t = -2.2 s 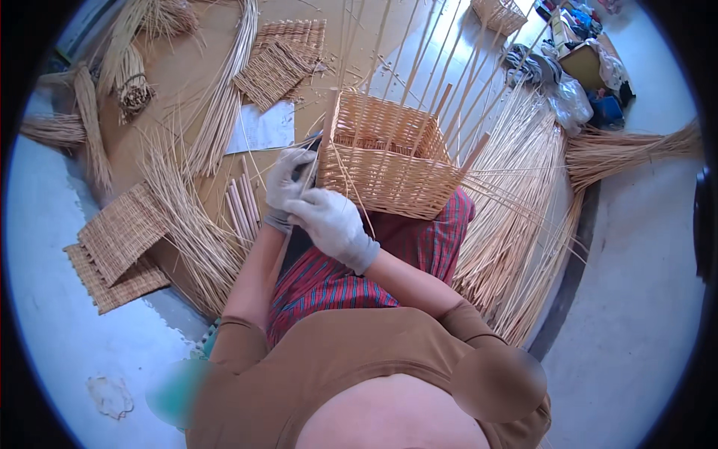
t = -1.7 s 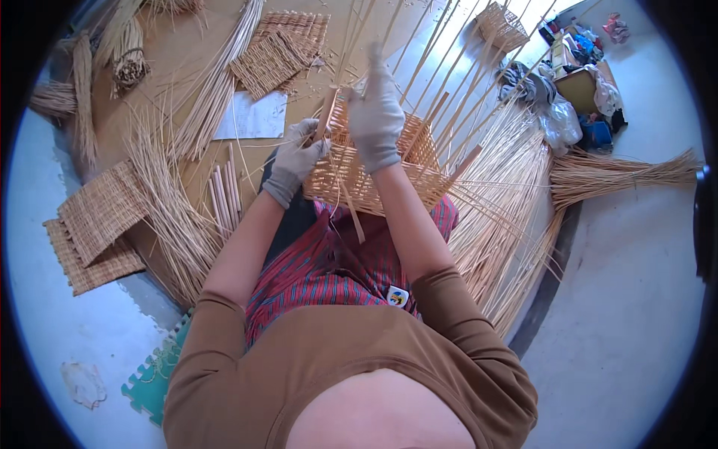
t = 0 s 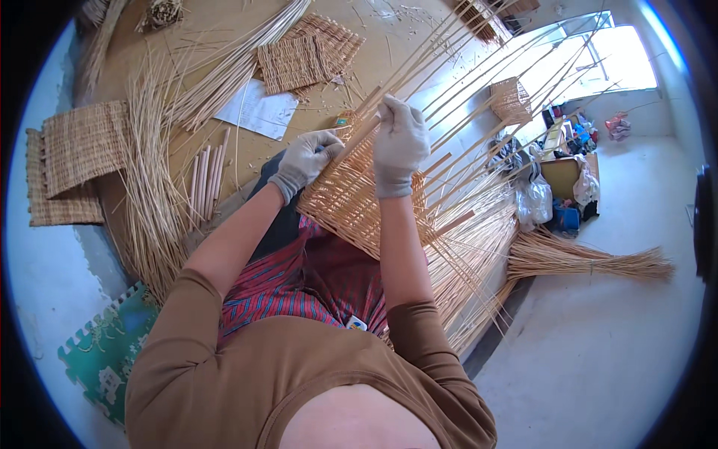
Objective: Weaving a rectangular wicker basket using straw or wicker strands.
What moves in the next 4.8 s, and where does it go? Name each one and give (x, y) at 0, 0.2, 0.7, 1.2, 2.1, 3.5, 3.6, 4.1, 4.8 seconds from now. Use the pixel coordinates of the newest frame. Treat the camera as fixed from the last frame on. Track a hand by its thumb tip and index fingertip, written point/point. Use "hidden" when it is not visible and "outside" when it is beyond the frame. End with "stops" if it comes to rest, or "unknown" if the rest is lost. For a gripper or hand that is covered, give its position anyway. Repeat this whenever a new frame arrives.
rectangular wicker basket: (361, 191) (365, 186) (370, 188) (371, 190) (376, 191) (370, 192) (372, 197) stops
white tape measure: (357, 324) (357, 324) (357, 324) (357, 324) (357, 324) (357, 324) (357, 324) (347, 309) (480, 220)
left hand: (341, 151)/(339, 150) (344, 177)/(337, 156) (355, 210)/(374, 176) (323, 191)/(324, 178) (316, 169)/(310, 165) (411, 240)/(431, 217) (413, 239)/(431, 222) (334, 298)/(338, 293) (343, 90)/(340, 85)
right hand: (391, 112)/(389, 100) (358, 197)/(353, 191) (403, 183)/(407, 178) (278, 215)/(274, 188) (292, 232)/(296, 210) (408, 260)/(408, 251) (401, 258)/(401, 250) (345, 314)/(355, 300) (465, 204)/(467, 205)

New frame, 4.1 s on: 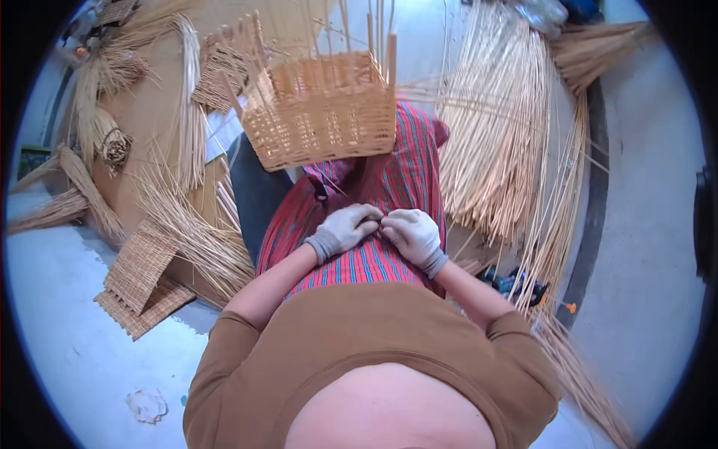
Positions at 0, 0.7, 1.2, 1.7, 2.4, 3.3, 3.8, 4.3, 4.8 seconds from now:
rectangular wicker basket: (321, 110) (321, 110) (321, 110) (331, 112) (356, 139) (360, 145) (324, 118) stops
white tape measure: (384, 226) (421, 41) (423, 45) (406, 232) (406, 232) (406, 232) (406, 232) (394, 179) (428, 45)
left hand: (373, 222)/(378, 215) (225, 73)/(223, 72) (226, 76)/(227, 67) (243, 118)/(248, 115) (351, 223)/(348, 226) (306, 188)/(315, 202) (241, 113)/(244, 107) (372, 177)/(374, 170) (230, 80)/(223, 81)
right hand: (389, 231)/(387, 212) (409, 41)/(417, 41) (412, 47)/(421, 47) (393, 192)/(395, 177) (447, 21)/(454, 34) (445, 25)/(452, 36) (392, 88)/(405, 75) (369, 187)/(377, 148) (421, 44)/(433, 45)

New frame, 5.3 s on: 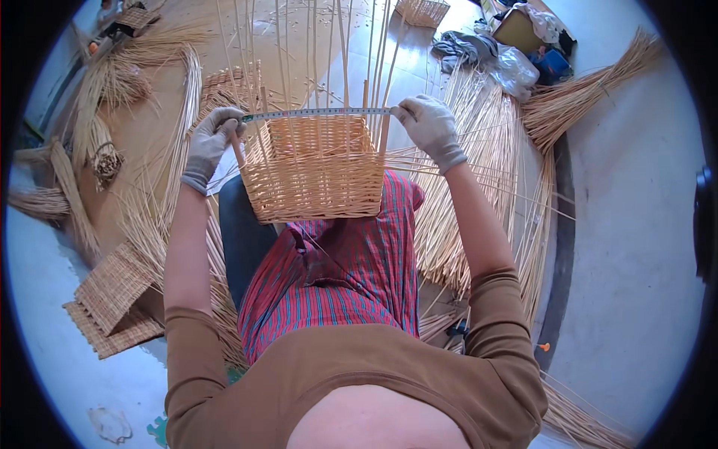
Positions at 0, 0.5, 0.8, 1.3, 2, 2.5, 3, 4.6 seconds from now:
rectangular wicker basket: (314, 168) (313, 172) (317, 172) (297, 159) (304, 159) (317, 167) (299, 162) (371, 179)
white tape measure: (401, 112) (391, 237) (384, 297) stops
left hand: (233, 122)/(238, 115) (206, 122)/(218, 126) (208, 110)/(214, 119) (197, 96)/(203, 105) (209, 97)/(212, 107) (227, 99)/(226, 107) (225, 133)/(225, 129) (444, 279)/(451, 262)
right hand: (394, 110)/(403, 108) (356, 265)/(364, 269) (401, 273)/(400, 268) (406, 328)/(410, 331) (399, 321)/(399, 322) (403, 322)/(403, 322) (399, 313)/(399, 315) (506, 115)/(518, 109)

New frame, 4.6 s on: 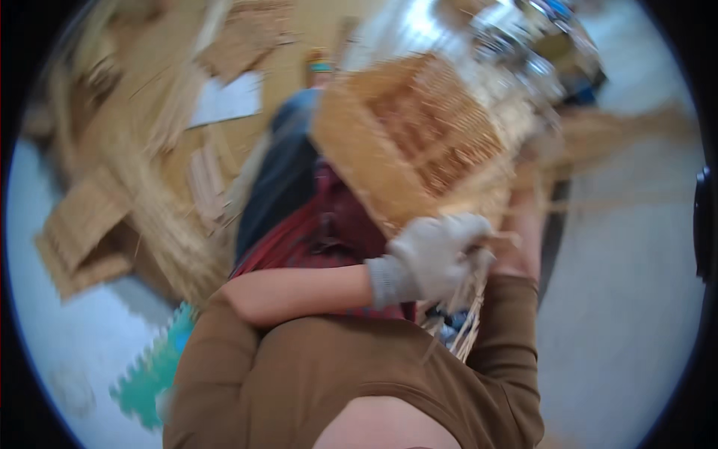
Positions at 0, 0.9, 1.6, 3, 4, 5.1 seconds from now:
rectangular wicker basket: (409, 140) (423, 126) (378, 114) (378, 114) (382, 115) (357, 117)
white tape measure: (393, 266) (393, 266) (383, 269) (481, 92) (398, 251) (398, 251)
left hand: (491, 260)/(499, 245) (369, 80)/(371, 89) (343, 133)/(349, 109) (269, 32)/(269, 26) (407, 105)/(393, 68) (283, 115)/(274, 109)
right hand: (549, 124)/(561, 123) (530, 93)/(516, 103) (378, 266)/(389, 241) (470, 89)/(472, 91) (438, 126)/(434, 122) (394, 163)/(413, 149)

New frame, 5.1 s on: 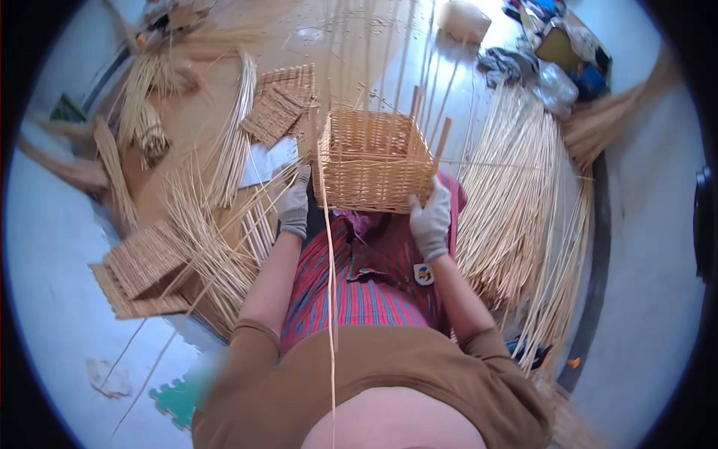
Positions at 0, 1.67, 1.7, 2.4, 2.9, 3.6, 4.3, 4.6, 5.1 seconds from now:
left hand: (312, 169)/(304, 164) (335, 160)/(324, 143) (335, 160)/(323, 143) (338, 160)/(326, 143) (333, 162)/(316, 149) (373, 183)/(386, 153) (371, 199)/(375, 183) (342, 195)/(343, 162) (314, 169)/(310, 160)
right hand: (414, 196)/(428, 179) (354, 96)/(374, 59) (351, 97)/(361, 62) (341, 78)/(330, 45) (414, 177)/(409, 171) (444, 144)/(454, 130) (397, 167)/(405, 145) (399, 178)/(394, 176) (354, 177)/(358, 170)

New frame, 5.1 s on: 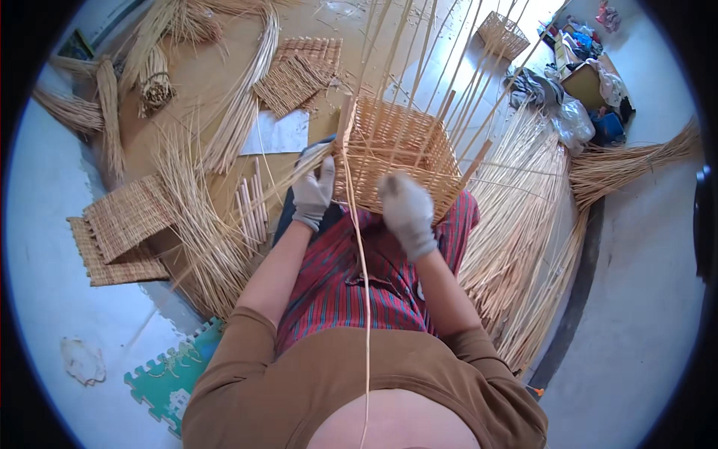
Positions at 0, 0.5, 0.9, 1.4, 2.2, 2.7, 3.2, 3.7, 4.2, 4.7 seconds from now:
left hand: (328, 158)/(325, 147) (358, 191)/(368, 165) (365, 192)/(372, 154) (408, 194)/(422, 159) (417, 157)/(406, 159) (319, 181)/(329, 172) (350, 170)/(348, 148) (345, 155)/(343, 142) (375, 187)/(397, 160) (415, 186)/(440, 157)
right hand: (374, 178)/(378, 171) (403, 163)/(399, 157) (405, 106)/(413, 77) (449, 129)/(454, 111) (450, 154)/(429, 165) (313, 218)/(312, 198) (415, 191)/(415, 182) (425, 131)/(449, 105) (428, 128)/(435, 99) (472, 126)/(496, 99)

